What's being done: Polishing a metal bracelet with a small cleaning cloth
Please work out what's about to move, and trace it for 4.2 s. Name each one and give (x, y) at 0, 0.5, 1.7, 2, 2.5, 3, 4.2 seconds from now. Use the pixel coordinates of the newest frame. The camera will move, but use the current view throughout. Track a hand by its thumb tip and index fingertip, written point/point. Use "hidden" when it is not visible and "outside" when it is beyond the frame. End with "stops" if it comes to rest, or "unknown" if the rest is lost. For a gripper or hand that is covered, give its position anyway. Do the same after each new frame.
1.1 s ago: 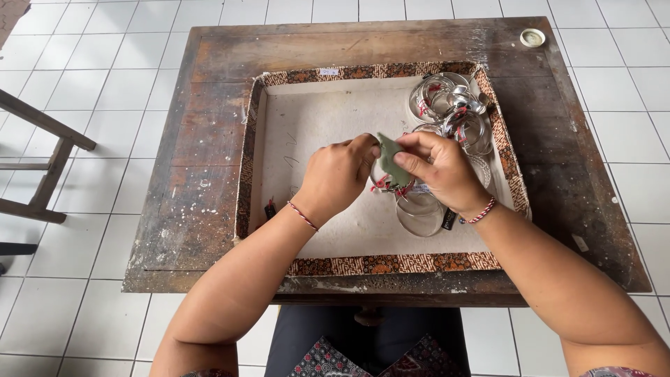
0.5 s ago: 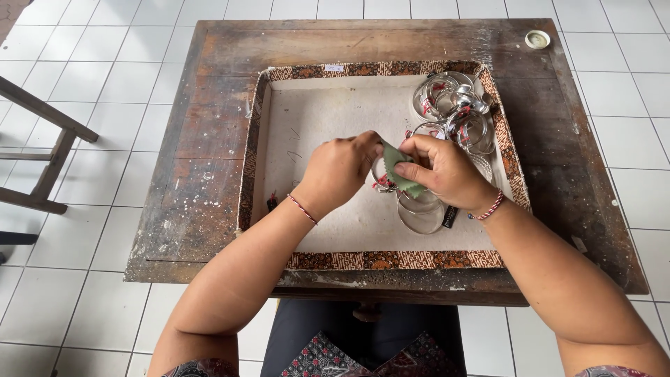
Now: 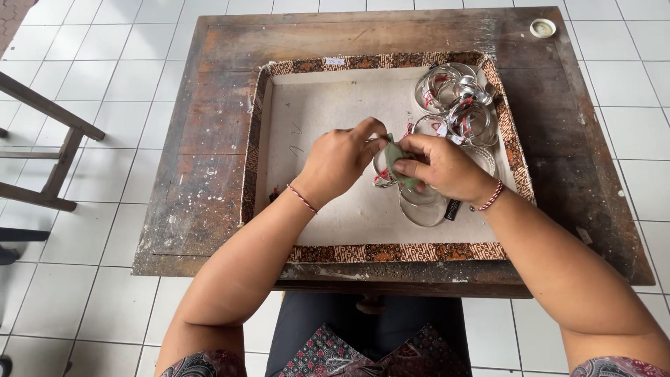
green cleaning cloth: (399, 165) (409, 151) (409, 153) (402, 161) (406, 154) (414, 150) (400, 154)
twisted silver bracelet: (383, 161) (387, 141) (390, 149) (385, 159) (389, 151) (390, 149) (380, 156)
left hand: (380, 147)/(380, 135) (374, 125)/(378, 123) (384, 131)/(388, 123) (385, 142)/(388, 143) (379, 136)/(382, 150) (384, 129)/(381, 129) (370, 123)/(369, 137)
right hand: (392, 167)/(391, 166) (403, 136)/(406, 153) (401, 135)/(403, 155) (396, 143)/(402, 158) (403, 134)/(406, 148) (406, 126)/(406, 149) (391, 145)/(393, 153)

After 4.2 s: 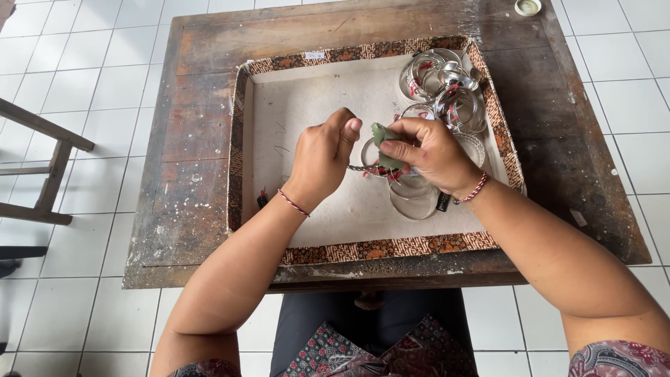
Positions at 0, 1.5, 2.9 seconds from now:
green cleaning cloth: (387, 149) (390, 153) (380, 165)
twisted silver bracelet: (366, 152) (375, 139) (373, 133)
left hand: (354, 120)/(354, 133) (365, 127)/(375, 119) (370, 130)/(374, 123)
right hand: (377, 141)/(380, 149) (383, 146)/(391, 153) (380, 146)/(397, 163)

